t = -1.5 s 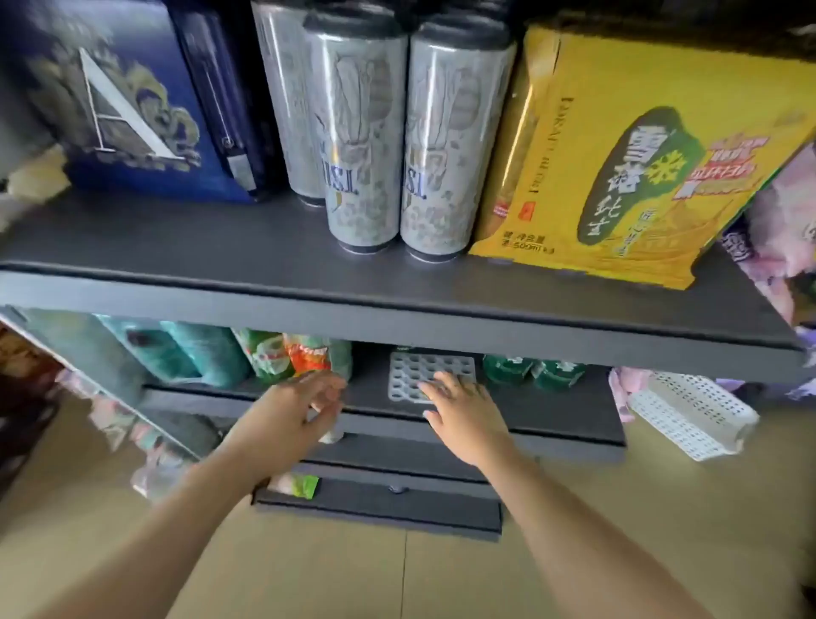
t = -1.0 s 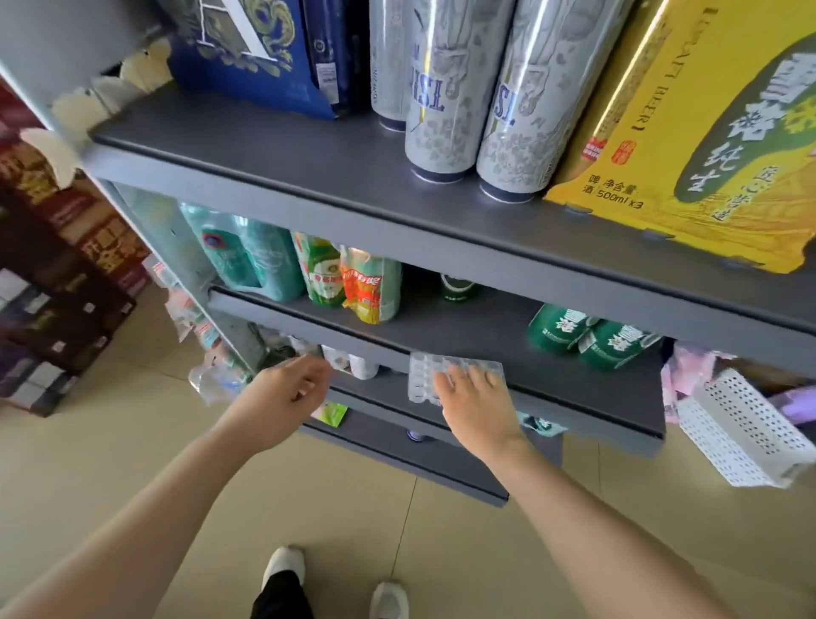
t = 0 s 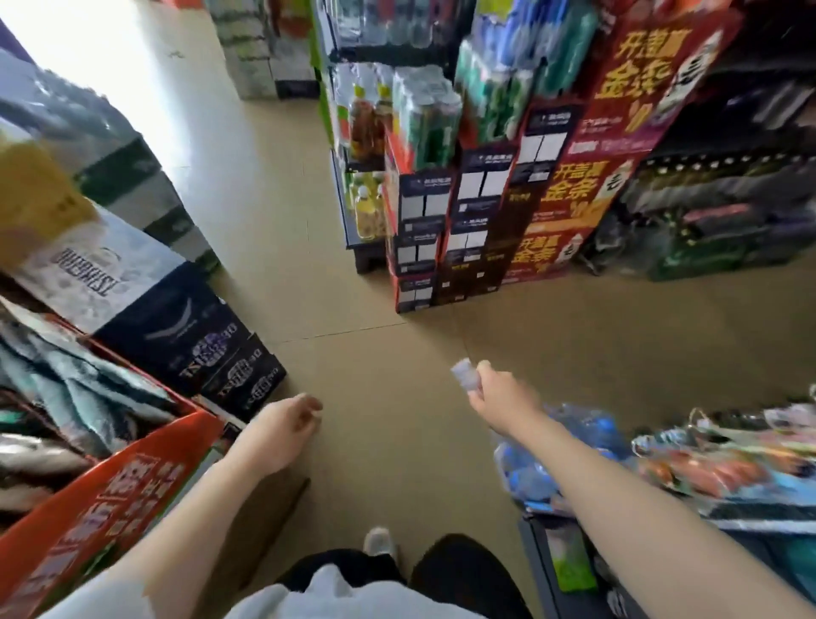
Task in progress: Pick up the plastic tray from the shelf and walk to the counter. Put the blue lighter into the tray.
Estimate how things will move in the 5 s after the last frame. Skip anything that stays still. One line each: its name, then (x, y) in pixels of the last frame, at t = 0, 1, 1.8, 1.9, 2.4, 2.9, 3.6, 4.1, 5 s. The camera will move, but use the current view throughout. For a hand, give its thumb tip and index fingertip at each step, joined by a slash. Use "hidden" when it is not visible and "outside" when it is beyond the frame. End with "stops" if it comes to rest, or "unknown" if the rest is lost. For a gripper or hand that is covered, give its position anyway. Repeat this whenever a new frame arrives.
clear plastic tray with oval holes: (472, 382) (251, 85) outside outside outside outside outside outside outside
left hand: (316, 416)/(321, 408) (163, 134)/(163, 137) (111, 14)/(113, 18) (97, 14)/(97, 19) outside outside outside outside outside
right hand: (475, 390)/(482, 386) (249, 87)/(253, 84) outside outside outside outside outside outside outside

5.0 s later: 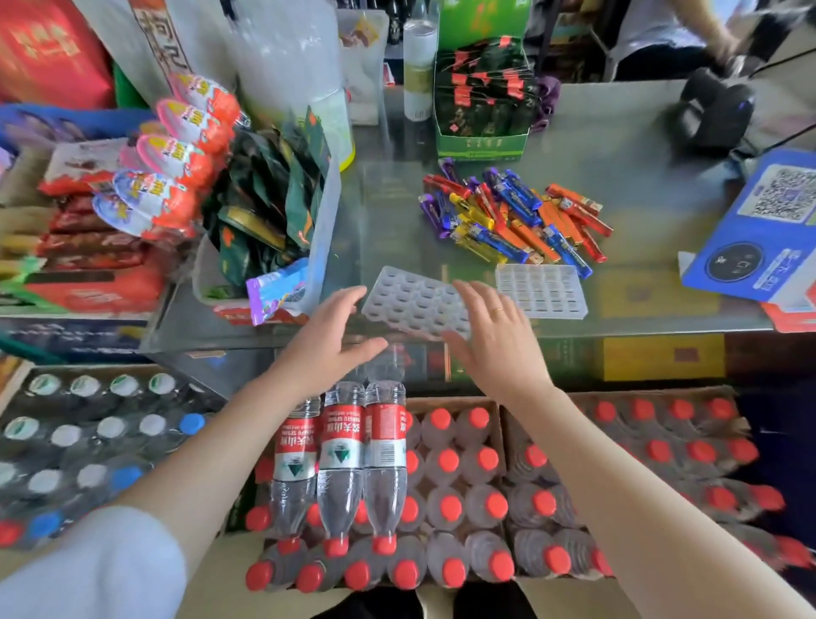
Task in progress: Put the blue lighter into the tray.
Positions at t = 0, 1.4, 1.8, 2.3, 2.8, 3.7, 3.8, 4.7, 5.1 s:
clear plastic tray with oval holes: (418, 304) (456, 298) (454, 297) (449, 295) (457, 308) (496, 297) (496, 296) (453, 291) (445, 285)
blue lighter: hidden (461, 261) (450, 262) (437, 249) (418, 271) (413, 264) stops
blue lighter: (567, 253) (567, 253) (567, 253) (567, 253) (567, 253) (567, 235) (554, 221) (407, 265) (407, 265)
left hand: (385, 337)/(367, 282) (438, 332)/(408, 265) (431, 331)/(404, 266) (424, 326)/(403, 263) (433, 334)/(411, 259) (474, 329)/(443, 258) (468, 327)/(444, 255) (428, 328)/(405, 262) (417, 320)/(394, 258)
right hand: (442, 329)/(457, 290) (484, 234)/(479, 236) (460, 258)/(455, 254) (433, 252)/(426, 246) (419, 268)/(426, 269) (566, 243)/(564, 236) (545, 232)/(548, 230) (456, 253)/(449, 242) (438, 202)/(452, 211)

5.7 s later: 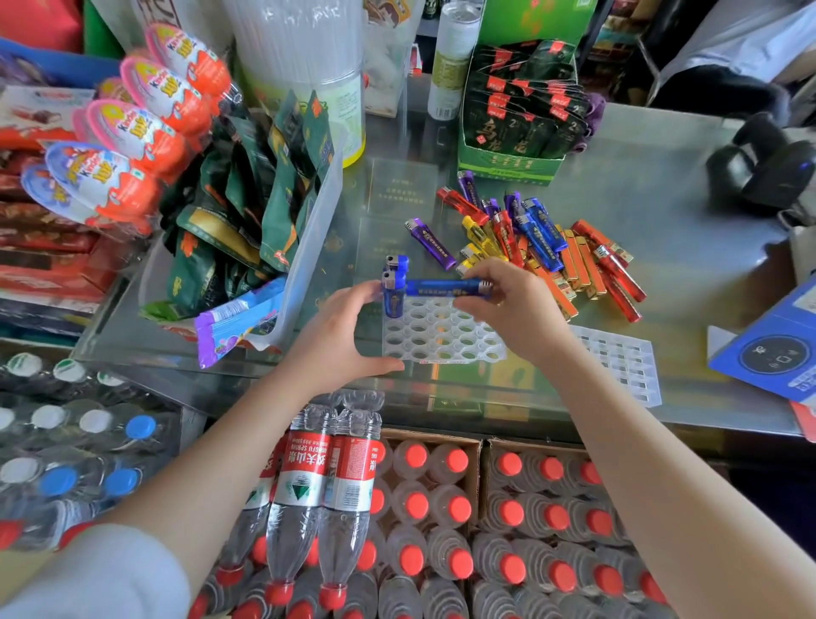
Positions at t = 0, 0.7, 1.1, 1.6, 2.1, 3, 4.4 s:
clear plastic tray with oval holes: (442, 329) (443, 339) (444, 343) (441, 342) (442, 342) (481, 334) (465, 339)
blue lighter: (446, 288) (422, 327) (412, 316) (404, 319) (403, 317) (437, 304) (437, 304)
blue lighter: hidden hidden hidden hidden (546, 229) (546, 226) (436, 322)
left hand: (402, 364)/(388, 285) (407, 374)/(392, 288) (407, 370)/(399, 291) (409, 370)/(401, 291) (413, 371)/(405, 293) (441, 369)/(433, 291) (423, 369)/(419, 294)
right hand: (456, 298)/(461, 285) (427, 324)/(428, 307) (415, 309)/(422, 296) (404, 309)/(426, 299) (404, 308)/(421, 298) (537, 249)/(541, 247) (458, 330)/(456, 306)

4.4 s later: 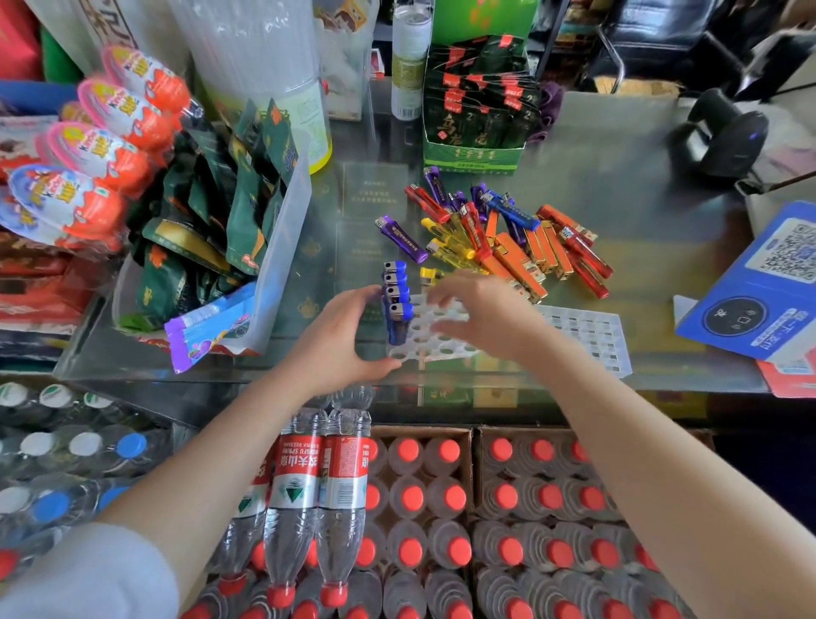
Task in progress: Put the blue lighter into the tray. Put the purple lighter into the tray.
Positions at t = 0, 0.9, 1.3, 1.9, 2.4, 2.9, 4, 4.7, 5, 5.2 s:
clear plastic tray with oval holes: (439, 328) (454, 314) (451, 314) (450, 313) (429, 319) (426, 318) (414, 325) (418, 323) (420, 319) (427, 317)
blue lighter: (513, 213) (470, 252) (425, 326) (406, 328) (378, 329) stops
purple lighter: (402, 239) (402, 239) (402, 239) (402, 239) (402, 239) (402, 239) (392, 236) (393, 270) (393, 266) (400, 268)
left hand: (401, 360)/(391, 289) (413, 348)/(403, 276) (416, 356)/(398, 280) (411, 354)/(399, 278) (387, 350)/(379, 277) (384, 353)/(373, 281) (369, 368)/(357, 289) (382, 357)/(370, 282) (386, 354)/(375, 278) (386, 346)/(375, 274)
right hand: (431, 320)/(428, 296) (457, 265)/(461, 259) (417, 338)/(431, 336) (402, 340)/(423, 323) (462, 240)/(456, 235) (448, 249)/(448, 254) (393, 247)/(411, 252) (393, 293)/(398, 284) (393, 288)/(399, 276) (402, 288)/(400, 278)

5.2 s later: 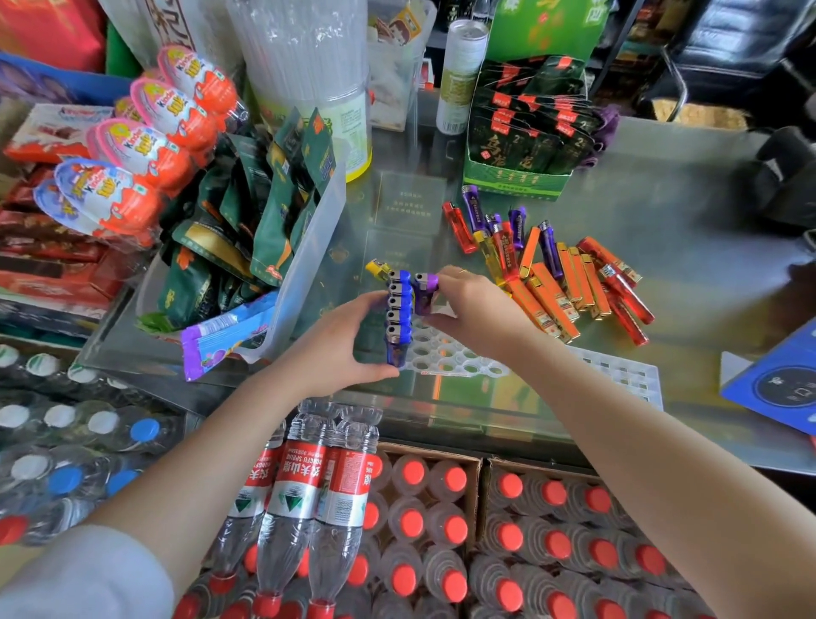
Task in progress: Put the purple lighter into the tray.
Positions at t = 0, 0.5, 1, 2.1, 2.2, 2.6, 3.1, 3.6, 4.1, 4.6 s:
clear plastic tray with oval holes: (447, 345) (458, 341) (457, 341) (445, 349) (444, 349) (442, 327) (450, 320) (450, 322) (445, 326) (444, 329)
purple lighter: (425, 292) (428, 268) stops
purple lighter: (518, 226) (518, 226) (502, 218) (430, 312) (429, 312) (423, 284) stops
purple lighter: (473, 208) (473, 208) (473, 208) (473, 208) (473, 208) (473, 208) (473, 208) (453, 204) (461, 279) (437, 298)
left hand: (402, 370)/(399, 294) (407, 365)/(404, 290) (408, 368)/(403, 283) (409, 378)/(400, 301) (409, 378)/(400, 303) (405, 353)/(401, 284) stops
right hand: (425, 311)/(425, 299) (517, 225)/(518, 234) (517, 228)/(521, 223) (427, 323)/(437, 318) (424, 321)/(436, 314) (418, 301)/(442, 294) (469, 207)/(475, 225) (445, 208)/(465, 222) (449, 298)/(455, 286) (426, 312)/(438, 307)

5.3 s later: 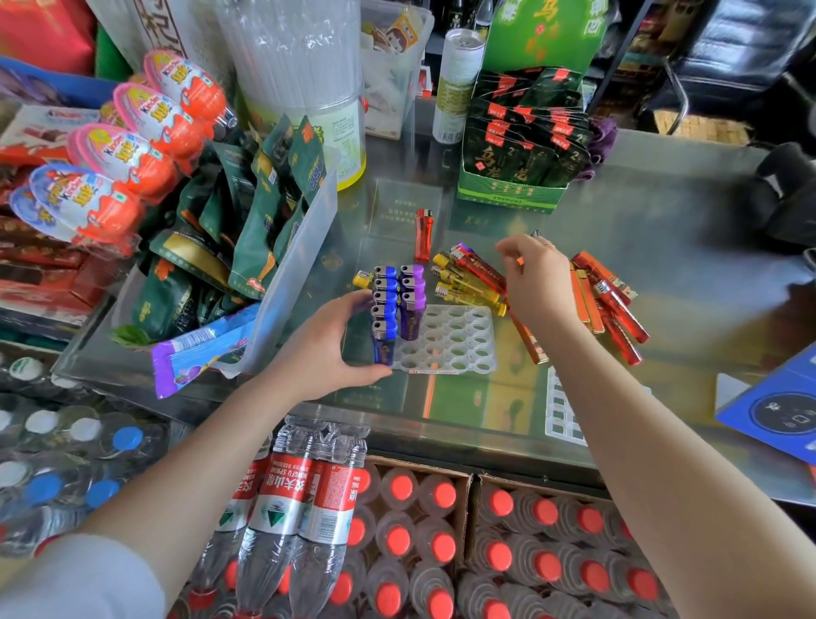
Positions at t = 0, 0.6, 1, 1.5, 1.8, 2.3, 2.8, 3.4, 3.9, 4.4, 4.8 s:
clear plastic tray with oval holes: (437, 340) (436, 339) (437, 341) (433, 343) (437, 345) (468, 349) (468, 349) (454, 355) (457, 352) (454, 353) (421, 357)
purple lighter: (474, 262) (472, 256) (447, 313) (419, 330) (417, 329) (438, 344) stops
purple lighter: (543, 261) (543, 261) (543, 261) (543, 261) (543, 261) (541, 256) (527, 237) (465, 341) (444, 354) (439, 365) (395, 370)
left hand: (397, 371)/(388, 300) (395, 370)/(385, 294) (391, 368)/(389, 299) (394, 369)/(392, 301) (399, 373)/(394, 298) (423, 381)/(413, 297) (422, 383)/(414, 306) (419, 397)/(402, 322) (419, 397)/(401, 325) (416, 396)/(398, 323) (374, 395)/(362, 318)
right hand: (516, 254)/(501, 245) (478, 265)/(479, 265) (437, 327)/(441, 314) (414, 340)/(422, 333) (416, 343)/(425, 329) (550, 261)/(549, 254) (529, 251)/(526, 244) (450, 351)/(454, 340) (427, 370)/(448, 361) (425, 394)/(426, 349) (480, 261)/(467, 254)

